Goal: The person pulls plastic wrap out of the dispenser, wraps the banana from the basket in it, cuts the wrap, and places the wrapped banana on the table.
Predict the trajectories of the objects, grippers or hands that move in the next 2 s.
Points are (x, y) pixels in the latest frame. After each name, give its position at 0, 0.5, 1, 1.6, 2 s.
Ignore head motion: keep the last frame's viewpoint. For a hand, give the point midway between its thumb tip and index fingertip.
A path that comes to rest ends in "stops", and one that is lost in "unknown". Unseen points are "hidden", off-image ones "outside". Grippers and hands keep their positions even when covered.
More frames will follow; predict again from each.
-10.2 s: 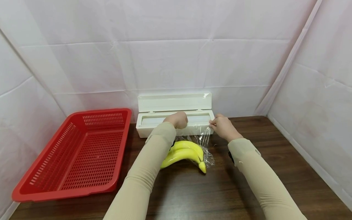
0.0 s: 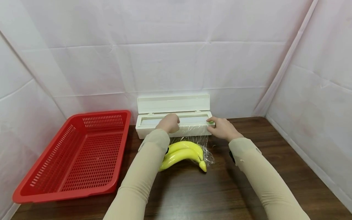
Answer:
left hand: (179, 125) (175, 125) (168, 126) (164, 127) (159, 128)

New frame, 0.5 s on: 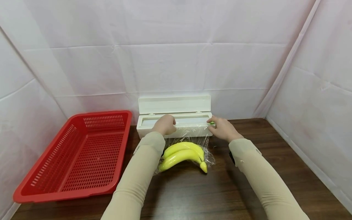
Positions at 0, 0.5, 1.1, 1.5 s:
left hand: (176, 126) (169, 127) (165, 128) (160, 128)

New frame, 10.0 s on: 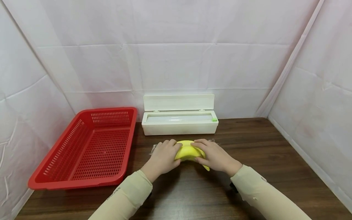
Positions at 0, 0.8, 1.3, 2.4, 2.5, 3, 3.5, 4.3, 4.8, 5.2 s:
bunch of yellow bananas: (186, 150) (186, 154) (186, 158) (184, 152) (184, 151) (183, 149) stops
sheet of clear plastic wrap: (186, 150) (186, 155) (186, 158) (183, 153) (183, 152) (182, 150) stops
right hand: (194, 150) (193, 150) (192, 150) (192, 140) (192, 138) (196, 132) (201, 133) (201, 144) (201, 143) (201, 140)

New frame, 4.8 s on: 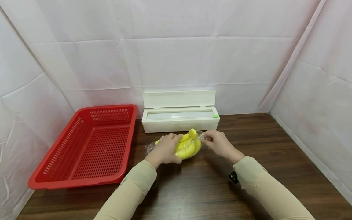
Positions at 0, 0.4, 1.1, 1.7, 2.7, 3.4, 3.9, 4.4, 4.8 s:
right hand: (202, 140) (202, 137) (201, 135) (199, 137) (198, 135) (198, 139) (199, 135) (197, 134) (198, 131)

